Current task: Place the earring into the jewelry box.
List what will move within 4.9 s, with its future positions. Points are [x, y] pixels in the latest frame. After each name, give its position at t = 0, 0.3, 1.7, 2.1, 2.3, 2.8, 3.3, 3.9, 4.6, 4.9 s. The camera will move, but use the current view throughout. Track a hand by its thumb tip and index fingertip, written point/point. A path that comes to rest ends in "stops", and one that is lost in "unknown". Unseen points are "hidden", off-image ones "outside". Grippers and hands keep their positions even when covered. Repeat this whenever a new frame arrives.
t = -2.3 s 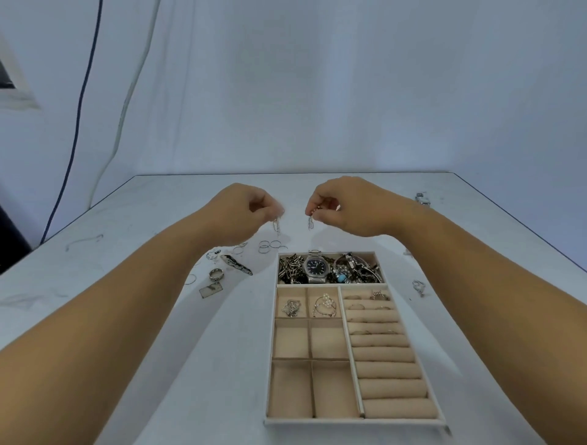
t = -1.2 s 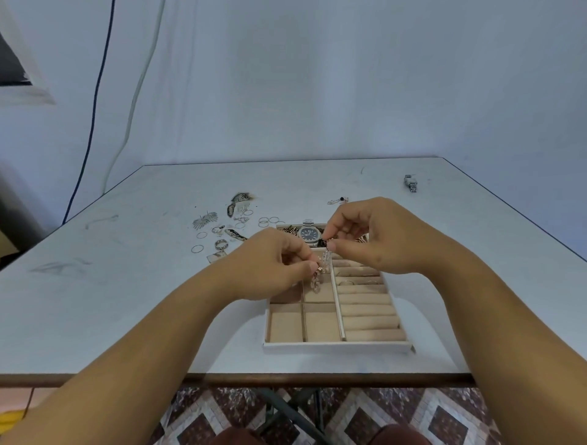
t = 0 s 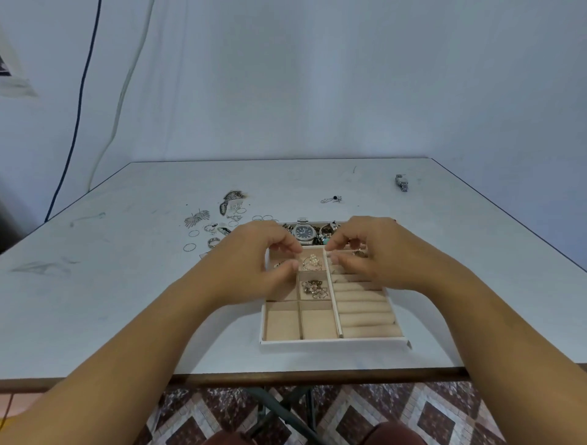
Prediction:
black bead drop earring: [332, 199] [332, 199] [351, 196] [346, 203] [336, 202] [289, 212] [275, 261] [277, 293] stops
black bead drop earring: hidden hidden [384, 223] [374, 208] [362, 202] [320, 213] [301, 234] [292, 251] [284, 287] [286, 287]
left hand: [300, 261]/[303, 250] [328, 214]/[331, 207] [349, 186]/[351, 188] [343, 186]/[344, 188] [332, 183]/[335, 185] [281, 199]/[284, 202] [271, 240]/[275, 245] [263, 268]/[274, 256] [259, 274]/[266, 259] [270, 274]/[273, 264]
right hand: [332, 256]/[326, 250] [375, 218]/[371, 215] [390, 219]/[387, 220] [382, 201]/[377, 201] [368, 194]/[364, 192] [324, 207]/[318, 206] [304, 227]/[297, 227] [295, 242]/[285, 241] [284, 281]/[276, 281] [303, 272]/[301, 267]

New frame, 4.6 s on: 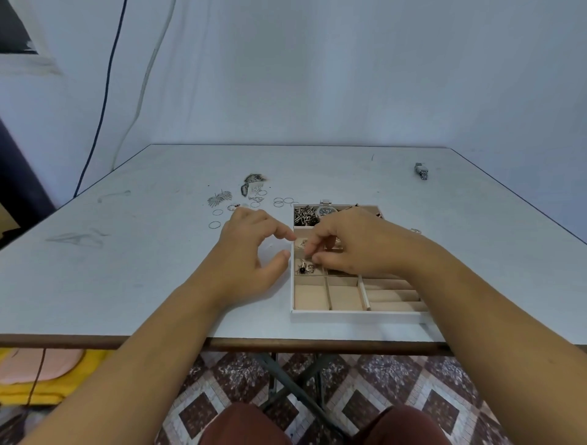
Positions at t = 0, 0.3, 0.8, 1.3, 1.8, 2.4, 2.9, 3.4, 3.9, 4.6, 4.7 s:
silver heart earring: [416, 234] [416, 234] [416, 234] [413, 227] [367, 181] [333, 190] [305, 197] [282, 196] [287, 196] stops
left hand: [287, 249]/[294, 235] [298, 250]/[300, 240] [360, 201]/[362, 192] [380, 186]/[382, 182] [316, 167]/[323, 164] [249, 181]/[254, 179] [233, 207]/[241, 193] [217, 198]/[218, 185] [254, 191]/[257, 191] [249, 191]/[251, 194] [250, 187]/[251, 190]
right hand: [312, 257]/[304, 256] [330, 249]/[328, 244] [425, 217]/[416, 216] [413, 232]/[425, 234] [370, 177]/[365, 179] [329, 183]/[325, 187] [306, 190]/[302, 193] [283, 189]/[279, 191] [288, 189]/[283, 191] stops

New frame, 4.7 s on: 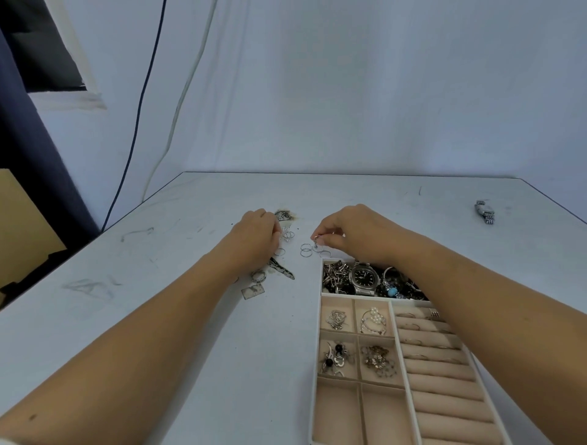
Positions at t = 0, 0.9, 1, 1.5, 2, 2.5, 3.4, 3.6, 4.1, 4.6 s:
silver heart earring: [316, 243] [363, 337] [365, 356] [366, 394] [344, 413] [340, 417] stops
silver heart earring: [279, 243] [325, 349] [328, 372] [335, 417] [328, 419] stops
wide silver ring: [258, 275] [258, 275] [258, 275] [258, 275] [258, 275] [254, 272] [248, 266] [216, 254] [219, 269] [219, 269]
left hand: [274, 231]/[275, 234] [317, 336]/[322, 345] [323, 362]/[324, 364] [335, 400]/[332, 411] [305, 401]/[315, 371] [288, 338]/[290, 323] [256, 270]/[250, 267] [219, 253]/[221, 248] [225, 247]/[224, 248] [239, 238]/[237, 238]
right hand: [317, 238]/[311, 238] [365, 340]/[357, 334] [367, 362]/[362, 357] [371, 390]/[383, 399] [347, 402]/[352, 407] [330, 332]/[324, 312] [288, 254]/[288, 247] [275, 242]/[273, 238] [246, 227]/[242, 223] [245, 230]/[246, 232]

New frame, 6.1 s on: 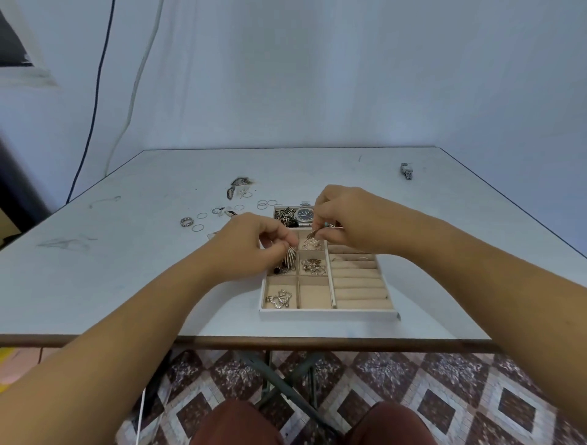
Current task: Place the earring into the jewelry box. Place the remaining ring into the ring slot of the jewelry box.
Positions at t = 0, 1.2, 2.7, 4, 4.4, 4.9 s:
silver wing-shaped earring: [289, 256] [310, 273] [315, 300] stops
silver wing-shaped earring: [313, 235] [321, 246] [320, 293] stops
left hand: [288, 242]/[300, 246] [305, 262]/[306, 262] [285, 269]/[290, 257] [228, 222]/[228, 218] [245, 198]/[241, 195] [268, 202]/[265, 198]
right hand: [315, 234]/[313, 230] [326, 243]/[323, 241] [303, 288]/[312, 288] [268, 222]/[269, 221] [276, 189]/[272, 191] [266, 202]/[270, 196]

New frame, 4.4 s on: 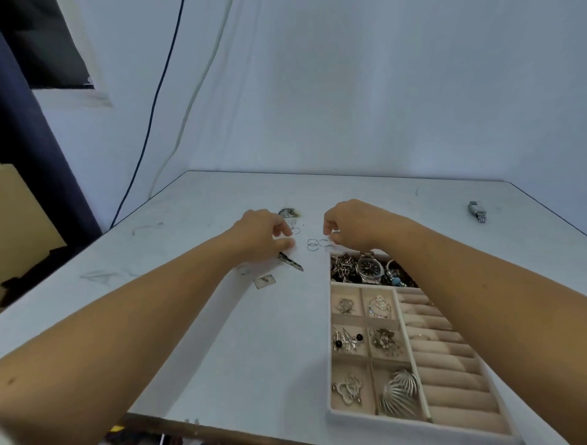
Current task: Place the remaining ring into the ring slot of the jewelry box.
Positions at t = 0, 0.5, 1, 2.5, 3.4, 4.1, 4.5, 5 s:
thin silver ring: [313, 242] [313, 242] [313, 240] [422, 332] [430, 348] [423, 348] stops
thin silver ring: [325, 242] [322, 242] [322, 242] [444, 316] [454, 349] stops
left hand: [295, 239]/[290, 233] [319, 242]/[316, 237] [318, 245]/[310, 237] [433, 326]/[424, 328] [453, 362]/[440, 349] [397, 287]/[399, 277] [317, 238]/[319, 222] [338, 247]/[335, 242]
right hand: [332, 231]/[326, 231] [317, 242]/[322, 235] [318, 244]/[326, 239] [451, 314]/[448, 311] [462, 354]/[457, 348] [455, 353]/[449, 348] [416, 264]/[409, 261] [368, 245]/[365, 240]

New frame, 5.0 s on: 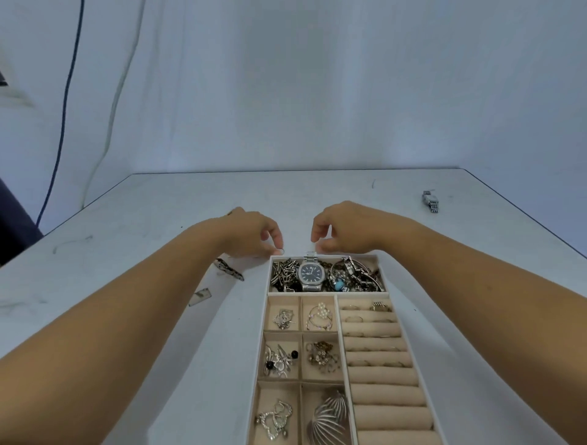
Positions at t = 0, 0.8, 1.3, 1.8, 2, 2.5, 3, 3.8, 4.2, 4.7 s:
thin silver ring: [279, 251] [253, 244] [235, 239] [335, 313] [364, 355] [368, 379] [362, 381] stops
thin silver ring: [254, 254] [251, 253] [257, 243] [374, 302] [385, 338] [393, 378] [389, 376] [404, 382] stops
left hand: [284, 250]/[282, 245] [213, 236]/[211, 230] [225, 236]/[227, 237] [331, 310]/[336, 307] [367, 356]/[369, 350] [378, 383]/[374, 377] [351, 384]/[354, 353] [236, 250]/[226, 239] [239, 250]/[230, 250] [226, 246]/[216, 248]
right hand: [315, 246]/[313, 240] [249, 256]/[255, 249] [256, 244]/[258, 238] [376, 293]/[367, 290] [396, 338]/[384, 328] [399, 389]/[389, 369] [393, 379]/[377, 372] [263, 237]/[262, 234] [244, 241]/[248, 232] [241, 242]/[243, 237]

